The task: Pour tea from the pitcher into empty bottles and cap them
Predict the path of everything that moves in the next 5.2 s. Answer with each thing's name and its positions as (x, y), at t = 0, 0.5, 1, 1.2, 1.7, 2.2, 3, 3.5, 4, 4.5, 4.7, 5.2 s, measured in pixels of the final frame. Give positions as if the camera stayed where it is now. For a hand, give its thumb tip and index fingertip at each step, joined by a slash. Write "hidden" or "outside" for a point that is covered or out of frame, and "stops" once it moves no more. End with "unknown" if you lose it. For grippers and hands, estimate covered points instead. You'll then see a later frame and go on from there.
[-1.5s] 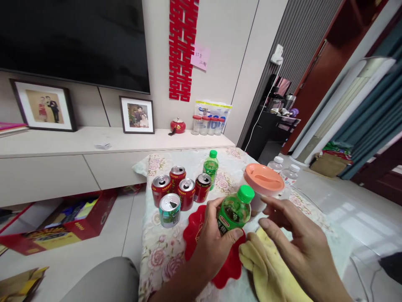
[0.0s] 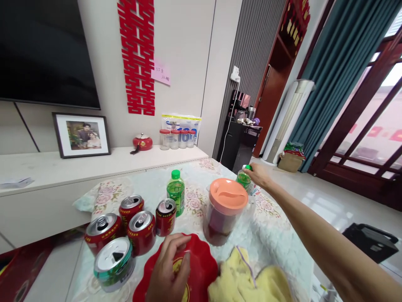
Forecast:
green plastic tea bottle: (244, 179) (239, 176) (234, 177) stops
green plastic tea bottle: (176, 194) (176, 194) (176, 194) (176, 194) (184, 178) (181, 255) (178, 254) (184, 255) (185, 257) (184, 258) (182, 252) (180, 250)
green bottle cap: (176, 174) (176, 174) (176, 174) (176, 174) (195, 155) (180, 227) (176, 232) (180, 246) (183, 248) (183, 247) (192, 245) (235, 247)
left hand: (185, 253)/(189, 241) (184, 254)/(193, 245) (185, 267)/(194, 250) (183, 268)/(193, 247) (174, 261)/(178, 235) (195, 271)/(166, 232) (187, 266)/(174, 232) (190, 266)/(180, 235) (192, 268)/(182, 239) (192, 268)/(181, 238) (191, 264)/(179, 234) (190, 262)/(176, 234)
right hand: (243, 171)/(247, 168) (236, 171)/(239, 168) (199, 165)/(201, 163) (170, 176)/(174, 169) (189, 161)/(194, 157) (171, 243)/(187, 234) (169, 245)/(173, 239) (191, 245)/(178, 263) (193, 246)/(182, 266) (189, 246)/(182, 263) (196, 243)/(176, 252) (232, 253)/(236, 247)

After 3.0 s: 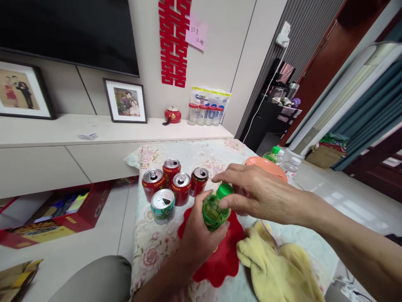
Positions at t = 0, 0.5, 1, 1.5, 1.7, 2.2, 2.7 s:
green bottle cap: (224, 191) (229, 203) (231, 206) (229, 205) (245, 204) (263, 220) (258, 217)
left hand: (223, 222)/(211, 194) (225, 223)/(216, 197) (227, 225)/(218, 201) (227, 224)/(217, 200) (226, 221)/(214, 197) stops
right hand: (219, 200)/(219, 197) (238, 204)/(228, 215) (240, 206)/(230, 218) (235, 205)/(227, 217) (248, 204)/(230, 206) (260, 224)/(263, 220) (257, 220)/(258, 215)

